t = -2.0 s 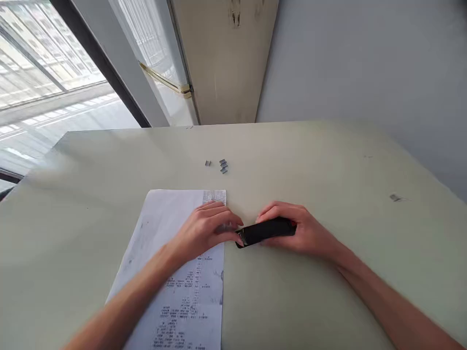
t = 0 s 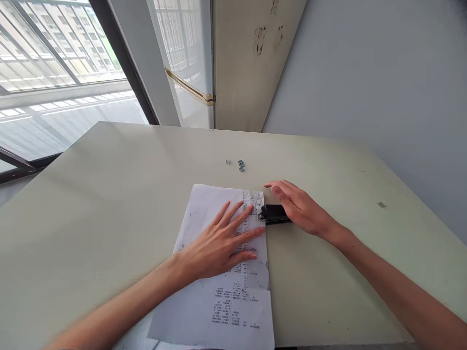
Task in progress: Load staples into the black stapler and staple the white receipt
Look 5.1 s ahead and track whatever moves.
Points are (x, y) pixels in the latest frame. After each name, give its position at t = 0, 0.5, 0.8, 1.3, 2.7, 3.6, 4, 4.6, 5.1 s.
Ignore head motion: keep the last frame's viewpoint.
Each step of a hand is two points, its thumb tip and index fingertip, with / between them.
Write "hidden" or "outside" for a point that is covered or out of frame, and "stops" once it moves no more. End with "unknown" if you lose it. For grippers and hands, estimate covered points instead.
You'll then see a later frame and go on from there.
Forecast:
black stapler: (277, 214) (271, 214) (271, 214) (267, 214) (267, 215) (259, 216) (271, 213) (284, 195) (286, 193)
white printed receipt: (221, 262) (224, 264) (226, 263) (227, 263) (229, 263) (227, 260) (225, 266) (207, 235) (208, 223)
left hand: (255, 258)/(267, 232) (262, 254)/(266, 227) (265, 259)/(266, 227) (265, 256)/(267, 226) (267, 255)/(267, 228) (264, 254)/(266, 223) (258, 257)/(265, 228) (227, 224)/(238, 196) (219, 208)/(221, 178)
right hand: (273, 188)/(262, 192) (263, 193)/(255, 193) (263, 194)/(255, 193) (262, 194)/(252, 194) (263, 194)/(255, 198) (255, 199)/(250, 189) (276, 207)/(262, 203) (287, 200)/(284, 191) (289, 197)/(284, 190)

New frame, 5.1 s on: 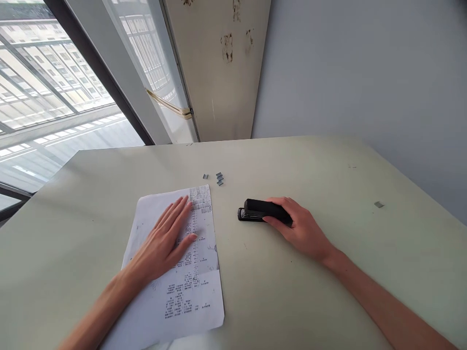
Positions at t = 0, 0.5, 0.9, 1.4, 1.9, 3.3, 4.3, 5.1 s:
black stapler: (265, 211) (267, 210) (281, 196) (289, 193) (288, 196) (247, 237) (244, 248) (264, 219)
white printed receipt: (172, 261) (170, 259) (250, 275) (333, 226) (343, 225) (326, 228) stops
left hand: (194, 235)/(192, 203) (158, 249)/(162, 217) (232, 267)/(236, 231) (311, 217)/(315, 211) (312, 260)/(315, 234) (216, 250)/(214, 207) (194, 202)/(206, 212) (199, 218)/(209, 205)
right hand: (267, 216)/(264, 206) (269, 215)/(267, 206) (288, 200)/(286, 196) (295, 199)/(296, 191) (294, 204)/(296, 196) (270, 225)/(262, 213) (253, 237)/(245, 244) (267, 221)/(271, 207)

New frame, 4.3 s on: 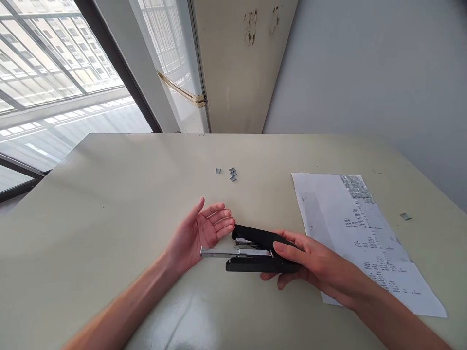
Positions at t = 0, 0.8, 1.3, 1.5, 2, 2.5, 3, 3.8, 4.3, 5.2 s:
black stapler: (261, 250) (284, 222) (243, 198) (215, 195) (204, 180) (204, 180) (204, 180) (204, 180) (204, 180) (206, 173)
white printed receipt: (355, 238) (355, 238) (355, 238) (355, 238) (355, 238) (355, 238) (355, 238) (355, 238) (355, 238) (340, 231)
short silver staple strip: hidden hidden hidden hidden (206, 229) (346, 213) (412, 220) stops
left hand: (208, 197)/(222, 208) (214, 215)/(222, 201) (202, 215)/(203, 219) (202, 218)/(198, 222) (200, 205)/(221, 204) (207, 203)/(224, 209) (213, 202)/(221, 209) (218, 209)/(222, 212) (216, 208)/(223, 215) (208, 192)/(210, 186)
right hand: (273, 240)/(261, 246) (293, 226)/(291, 209) (245, 207)/(250, 193) (217, 200)/(217, 188) (211, 232)/(207, 224) (346, 219)/(341, 213) (408, 233)/(421, 225) (408, 256)/(407, 242) (378, 257)/(393, 230) (375, 259)/(377, 232)

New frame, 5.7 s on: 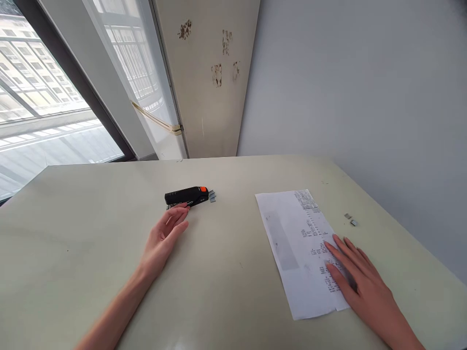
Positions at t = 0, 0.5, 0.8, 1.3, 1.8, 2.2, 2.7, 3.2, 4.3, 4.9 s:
black stapler: (187, 197) (186, 196) (185, 199) (185, 199) (185, 199) (185, 199) (185, 199) (187, 196) (260, 235) (258, 236)
white printed receipt: (301, 250) (265, 276) (229, 284) (180, 292) stops
left hand: (187, 219)/(187, 214) (181, 218)/(179, 214) (184, 223)/(185, 219) (176, 245)/(175, 226) (164, 234)/(166, 228) (159, 229)/(161, 228) (155, 220)/(155, 214) (187, 199)/(182, 190) (261, 239)/(253, 234) (250, 248)/(246, 230)
right hand: (332, 269)/(326, 243) (294, 299)/(292, 267) (260, 322)/(256, 283) (222, 331)/(214, 296) (240, 223)/(237, 227) (240, 226)/(237, 231) (242, 225)/(238, 229) (243, 224)/(238, 228) (276, 200)/(272, 206) (270, 201)/(265, 205)

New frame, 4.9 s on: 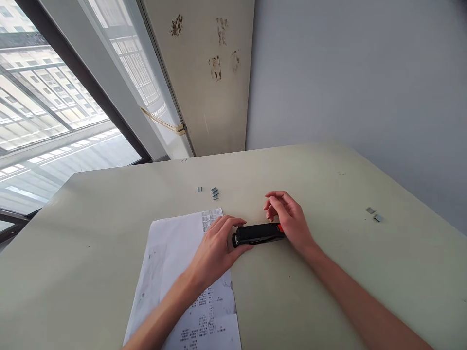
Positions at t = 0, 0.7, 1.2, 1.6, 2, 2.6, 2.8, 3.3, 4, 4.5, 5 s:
black stapler: (258, 233) (256, 235) (256, 234) (264, 234) (272, 237) stops
short silver staple strip: (200, 189) (200, 189) (200, 189) (200, 189) (200, 189) (207, 199) (210, 209) (213, 219) (236, 238) stops
left hand: (250, 245)/(246, 227) (238, 244)/(236, 237) (239, 241)/(234, 240) (227, 246)/(224, 243) (209, 208)/(206, 204) (209, 200)/(207, 200) (206, 207)/(215, 205) (216, 220)/(218, 216) (239, 242)/(244, 236) (241, 243)/(245, 237) (239, 246)/(241, 236)
right hand: (270, 197)/(266, 200) (270, 200)/(262, 204) (251, 236)/(249, 226) (264, 239)/(265, 230) (269, 215)/(265, 222) (273, 208)/(267, 216) (273, 209)/(268, 216) (272, 210)/(268, 216) (270, 212)/(267, 218) stops

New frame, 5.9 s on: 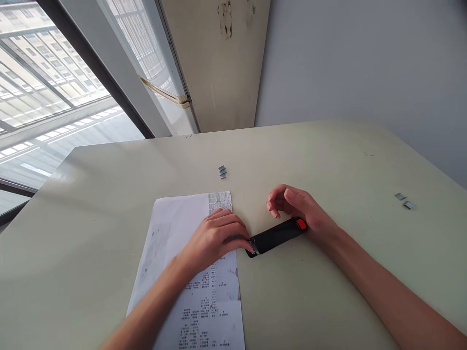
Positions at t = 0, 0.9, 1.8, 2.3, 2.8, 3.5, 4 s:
black stapler: (277, 236) (273, 241) (266, 235) (266, 237) (261, 241) (245, 237) (243, 236)
white printed receipt: (190, 266) (190, 266) (190, 289) (201, 300) (195, 317) (196, 305) (197, 301)
left hand: (256, 245)/(248, 245) (231, 218)/(225, 216) (204, 197)/(197, 203) (209, 198)/(206, 202) (229, 288)/(240, 255) (235, 288)/(244, 254) (236, 287)/(244, 254)
right hand: (283, 190)/(273, 208) (274, 206)/(269, 213) (259, 248)/(258, 235) (257, 232)/(254, 224) (252, 210)/(244, 207) (233, 218)/(227, 209) (229, 219)/(227, 210)

